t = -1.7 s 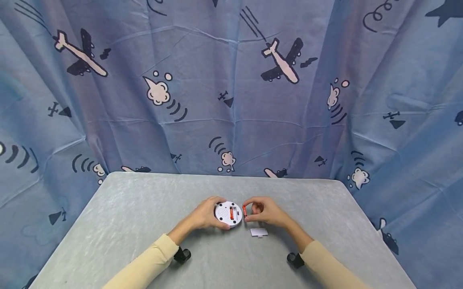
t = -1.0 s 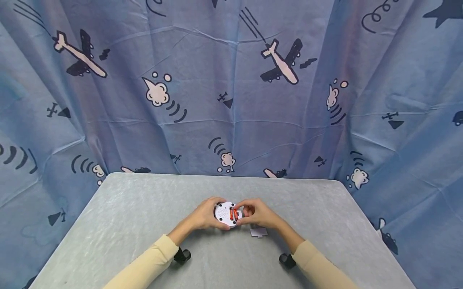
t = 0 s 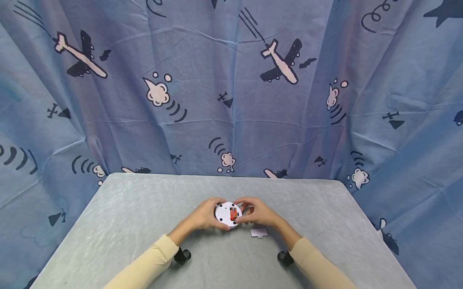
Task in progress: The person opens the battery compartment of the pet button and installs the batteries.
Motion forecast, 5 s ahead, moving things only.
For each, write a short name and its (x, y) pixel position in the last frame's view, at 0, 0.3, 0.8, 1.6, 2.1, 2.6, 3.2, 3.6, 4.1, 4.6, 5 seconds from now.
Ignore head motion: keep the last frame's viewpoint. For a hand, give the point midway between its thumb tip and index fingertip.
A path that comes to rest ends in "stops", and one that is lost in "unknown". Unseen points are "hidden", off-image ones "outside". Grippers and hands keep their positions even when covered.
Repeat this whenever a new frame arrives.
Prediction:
right hand: (243, 212) (243, 212) (243, 213) (243, 211) (250, 209) (263, 211) (270, 223) (270, 232) stops

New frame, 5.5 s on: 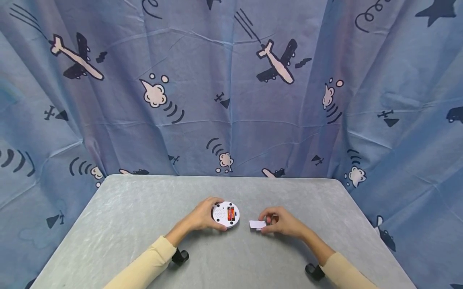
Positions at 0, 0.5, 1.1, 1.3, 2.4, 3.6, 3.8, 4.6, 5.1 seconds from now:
white battery cover: (258, 225) (250, 215) (242, 213) (237, 212) (231, 215) (232, 215) (233, 213) stops
right hand: (268, 226) (260, 216) (252, 214) (248, 213) (242, 214) (240, 215) (240, 215) (243, 213) (244, 211)

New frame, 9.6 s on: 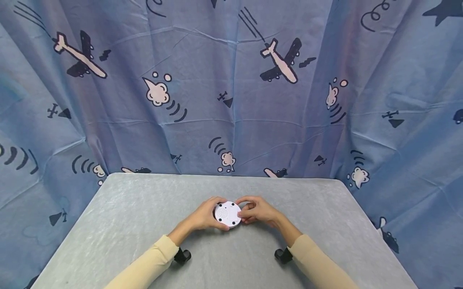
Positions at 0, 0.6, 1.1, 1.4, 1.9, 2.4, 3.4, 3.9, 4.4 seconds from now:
left hand: (236, 214) (236, 214) (237, 213) (238, 210) (239, 210) (242, 207) (243, 209) (239, 209) (239, 211)

